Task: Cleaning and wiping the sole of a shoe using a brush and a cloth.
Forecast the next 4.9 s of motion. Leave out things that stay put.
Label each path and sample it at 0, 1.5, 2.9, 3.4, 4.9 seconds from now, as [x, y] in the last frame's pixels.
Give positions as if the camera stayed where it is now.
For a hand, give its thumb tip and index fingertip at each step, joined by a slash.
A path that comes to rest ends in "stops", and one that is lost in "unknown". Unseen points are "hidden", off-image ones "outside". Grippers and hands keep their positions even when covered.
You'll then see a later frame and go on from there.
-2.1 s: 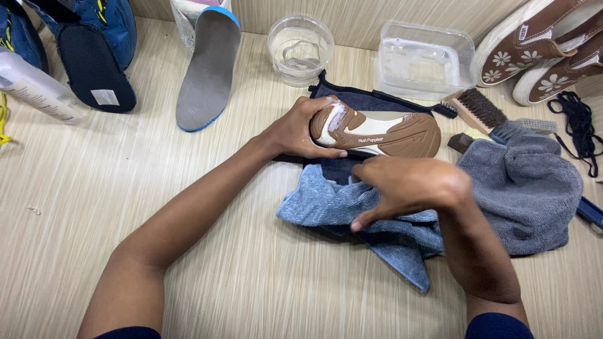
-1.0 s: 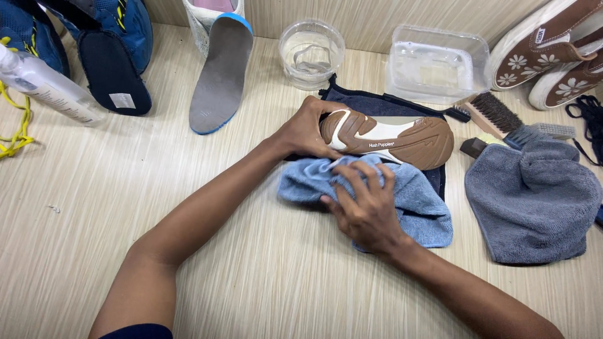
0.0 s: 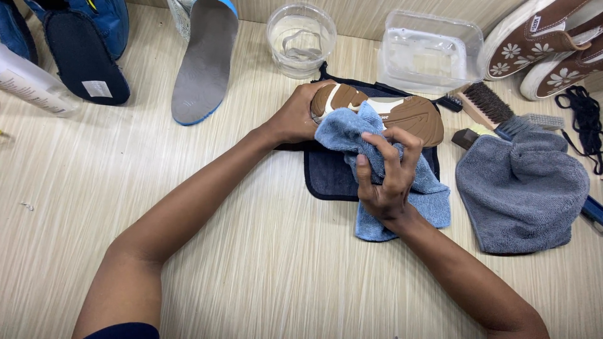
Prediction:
grey-beige shoe with brown and white sole: [379, 111] [376, 115] [385, 131] [385, 126] [387, 131]
light blue microfiber cloth: [382, 168] [399, 173] [408, 195] stops
left hand: [347, 131]/[347, 102] [360, 138]/[356, 112] [352, 144]/[366, 101] [354, 127]/[363, 102] [340, 141]/[364, 108]
right hand: [365, 156]/[363, 135] [390, 180]/[386, 177] [352, 174]/[368, 169] stops

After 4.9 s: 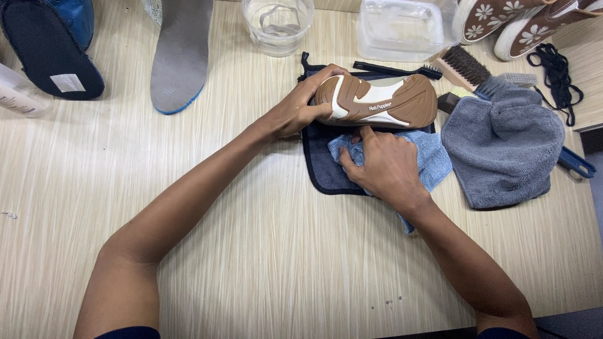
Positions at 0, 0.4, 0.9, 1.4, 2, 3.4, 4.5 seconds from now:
grey-beige shoe with brown and white sole: [375, 101] [375, 101] [375, 101] [372, 99] [373, 97] [376, 90] [384, 88]
light blue microfiber cloth: [400, 162] [400, 163] [400, 163] [414, 156] stops
left hand: [329, 115]/[350, 80] [330, 115]/[351, 80] [328, 117]/[351, 81] [345, 122]/[356, 86] [349, 126]/[349, 81] [330, 104]/[341, 67] [329, 103]/[333, 100]
right hand: [343, 148]/[360, 144] [343, 149]/[361, 144] [344, 150]/[361, 145] [340, 127]/[337, 105] [341, 133]/[330, 110] [338, 110]/[349, 77] [342, 108]/[352, 74]

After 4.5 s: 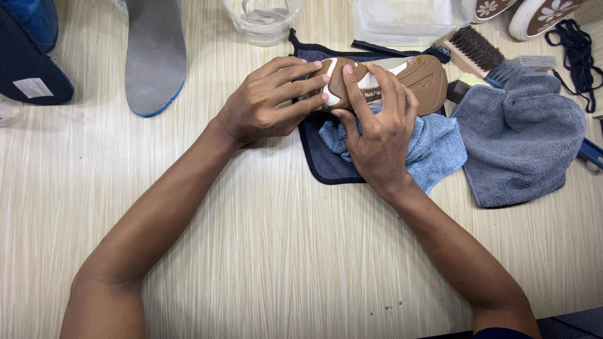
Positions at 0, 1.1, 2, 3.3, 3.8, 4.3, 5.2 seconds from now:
grey-beige shoe with brown and white sole: [382, 85] [387, 84] [385, 84] [384, 82] [384, 85] [368, 75] [359, 84]
light blue microfiber cloth: [419, 149] [419, 149] [419, 149] [419, 149] [419, 149] [419, 149] [378, 145]
left hand: [320, 103]/[324, 99] [324, 89]/[317, 89] [318, 100]/[327, 92] [317, 97]/[328, 96] [325, 109]/[336, 83] [309, 99]/[321, 49] [311, 122]/[328, 65]
right hand: [335, 108]/[346, 68] [329, 110]/[339, 71] [331, 108]/[340, 72] [330, 109]/[341, 72] [330, 109]/[342, 72] [344, 113]/[356, 121] [385, 159]/[394, 115]

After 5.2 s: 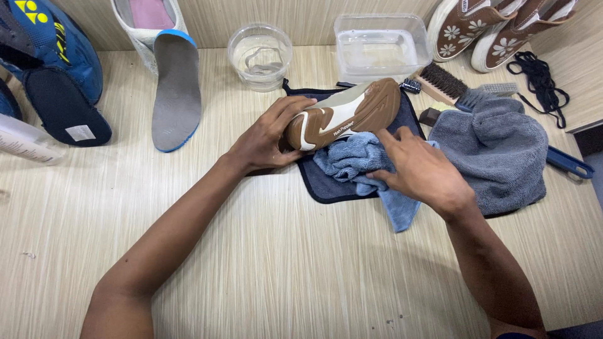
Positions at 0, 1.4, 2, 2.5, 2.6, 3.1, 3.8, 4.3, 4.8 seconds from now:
grey-beige shoe with brown and white sole: [344, 115] [346, 110] [362, 106] [348, 112] [351, 107] [348, 112] [327, 114] [344, 109] [326, 116]
light blue microfiber cloth: [369, 168] [334, 165] [323, 150] [333, 166] [334, 159] [332, 162] [360, 130] [337, 153] [377, 117]
left hand: [307, 149]/[317, 101] [319, 142]/[326, 102] [318, 145]/[324, 114] [314, 152]/[329, 112] [319, 148]/[329, 113] [318, 150]/[328, 110] [300, 142]/[319, 104] [309, 142]/[319, 107] [301, 143]/[321, 107]
right hand: [374, 178]/[379, 140] [344, 177]/[336, 158] [305, 156]/[298, 110] [323, 175]/[315, 148] [325, 161]/[325, 129] [315, 174]/[310, 143] [366, 129]/[372, 99] [325, 156]/[302, 138] [398, 111]/[405, 70]

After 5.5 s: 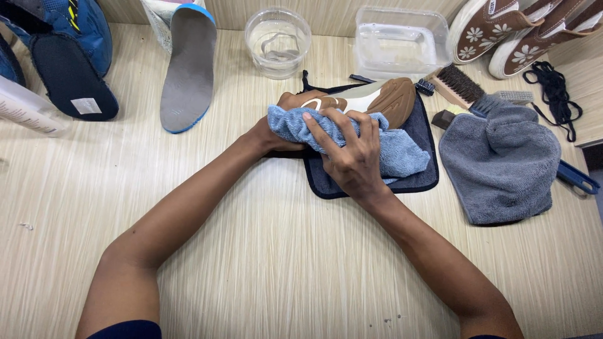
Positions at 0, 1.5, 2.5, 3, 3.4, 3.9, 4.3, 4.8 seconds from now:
grey-beige shoe with brown and white sole: [358, 102] [356, 105] [343, 109] [359, 105] [345, 102] [343, 89] [339, 119] [343, 113]
light blue microfiber cloth: [349, 139] [354, 132] [372, 139] [336, 135] [355, 154] [432, 163] [430, 168] [430, 168]
left hand: [322, 138]/[341, 100] [305, 135]/[306, 124] [308, 135]/[319, 116] [311, 134]/[308, 122] [312, 131]/[317, 106] [294, 129]/[304, 77] [290, 139]/[309, 101] [301, 126]/[310, 85]
right hand: [318, 136]/[305, 118] [318, 139]/[313, 110] [367, 119]/[368, 105] [308, 161]/[300, 134] [345, 142]/[348, 146] [482, 119]/[454, 83] [408, 124]/[387, 115] [439, 115]/[444, 127]

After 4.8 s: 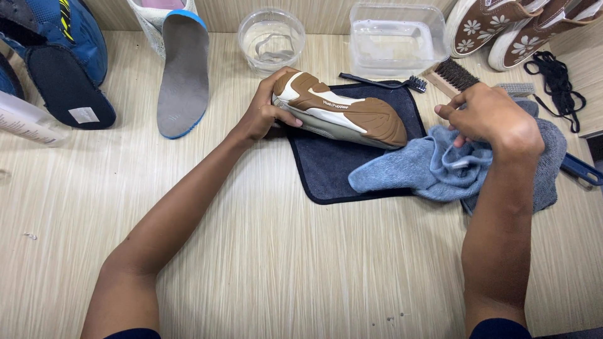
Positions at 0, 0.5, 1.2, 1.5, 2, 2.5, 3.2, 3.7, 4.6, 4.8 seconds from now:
grey-beige shoe with brown and white sole: [339, 111] [341, 110] [340, 109] [341, 107] [342, 106] [341, 101] [356, 104] [346, 96] [338, 101] [334, 101]
left hand: [297, 126]/[305, 83] [316, 125]/[312, 79] [317, 123]/[311, 79] [317, 121]/[310, 78] [317, 111]/[311, 82] [286, 80]/[301, 64] [298, 91]/[306, 63] [297, 101]/[296, 96] [340, 173]/[308, 156] [338, 183]/[325, 146]
right hand: [437, 109]/[443, 121] [450, 151]/[446, 113] [430, 131]/[445, 98] [460, 112]/[444, 116] [392, 101]/[390, 95] [387, 113]/[370, 94] [410, 70]/[373, 113] [408, 89]/[398, 84] [349, 114]/[365, 46] [339, 117]/[356, 51]

